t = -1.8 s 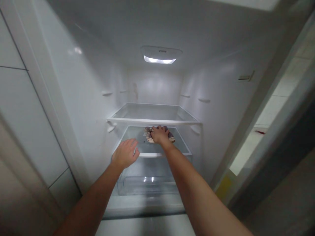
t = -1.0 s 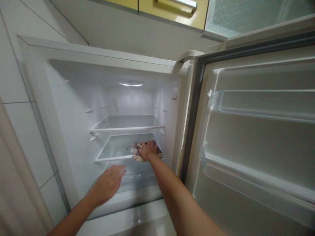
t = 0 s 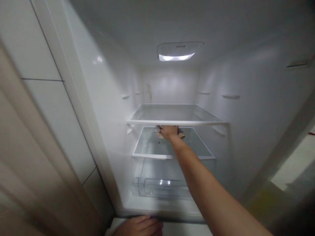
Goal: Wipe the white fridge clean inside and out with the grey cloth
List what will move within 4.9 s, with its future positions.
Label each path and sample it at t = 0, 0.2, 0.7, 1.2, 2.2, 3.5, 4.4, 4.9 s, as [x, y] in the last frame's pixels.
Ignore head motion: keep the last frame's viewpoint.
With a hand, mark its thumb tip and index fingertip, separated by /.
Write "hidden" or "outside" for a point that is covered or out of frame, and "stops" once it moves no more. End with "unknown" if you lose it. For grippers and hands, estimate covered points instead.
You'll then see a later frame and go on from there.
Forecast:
grey patterned cloth: [170, 133] [152, 136] [160, 157] [192, 142] [151, 149] [168, 136] [199, 150] [177, 133]
right hand: [162, 129]/[163, 129] [143, 134]/[144, 130] [151, 155]/[152, 147] [181, 138]/[184, 134] [141, 151]/[143, 144] [158, 137]/[160, 131] [184, 144]/[189, 143] [164, 130]/[167, 128]

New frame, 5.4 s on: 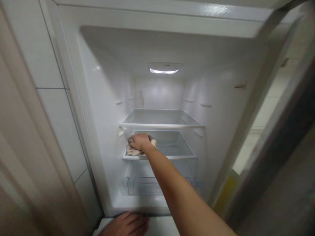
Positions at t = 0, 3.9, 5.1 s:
grey patterned cloth: [141, 145] [144, 141] [150, 142]
left hand: outside/[150, 227] outside/[147, 226] [157, 142]/[152, 136]

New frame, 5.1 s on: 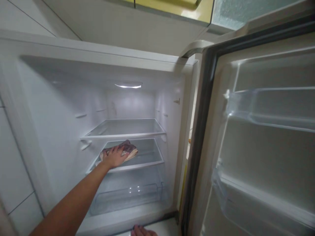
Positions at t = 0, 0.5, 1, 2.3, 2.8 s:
grey patterned cloth: [121, 152] [140, 143] [137, 155] hidden [74, 92]
left hand: [128, 152]/[124, 146] [147, 146]/[143, 140] [137, 164]/[136, 157] unknown

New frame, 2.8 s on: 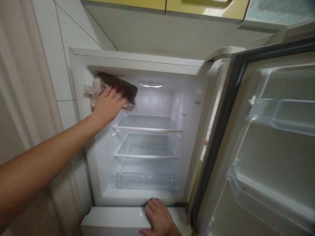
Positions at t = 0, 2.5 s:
grey patterned cloth: [114, 92] [130, 101]
left hand: [121, 105]/[128, 102] [134, 95]/[134, 94]

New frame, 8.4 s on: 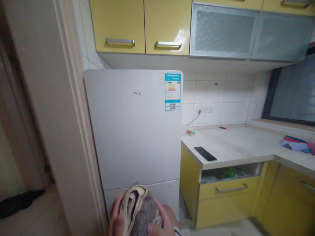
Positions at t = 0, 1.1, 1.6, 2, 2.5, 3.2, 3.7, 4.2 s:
grey patterned cloth: [140, 212] [147, 201] [138, 200] [143, 192] [141, 193] [142, 189] [147, 185] [151, 184]
right hand: [152, 234]/[143, 201] [159, 187]/[157, 189] [150, 180]/[146, 184] [154, 171]/[151, 173] [154, 172]/[152, 179] [151, 176]/[153, 180] [159, 175]/[160, 167] [156, 173]/[157, 172]

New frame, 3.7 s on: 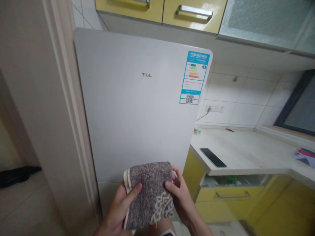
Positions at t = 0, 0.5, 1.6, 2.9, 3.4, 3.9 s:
grey patterned cloth: [149, 194] [154, 192] [141, 191] [152, 197] [147, 204] [201, 128]
left hand: [142, 181]/[140, 172] [146, 186]/[145, 174] [141, 192]/[145, 177] [136, 189]/[133, 177] [138, 187]/[135, 181] [107, 172]/[97, 168]
right hand: [165, 185]/[165, 171] [162, 181]/[161, 176] [148, 190]/[151, 172] [158, 188]/[157, 178] [163, 210]/[158, 199] [196, 134]/[197, 123]

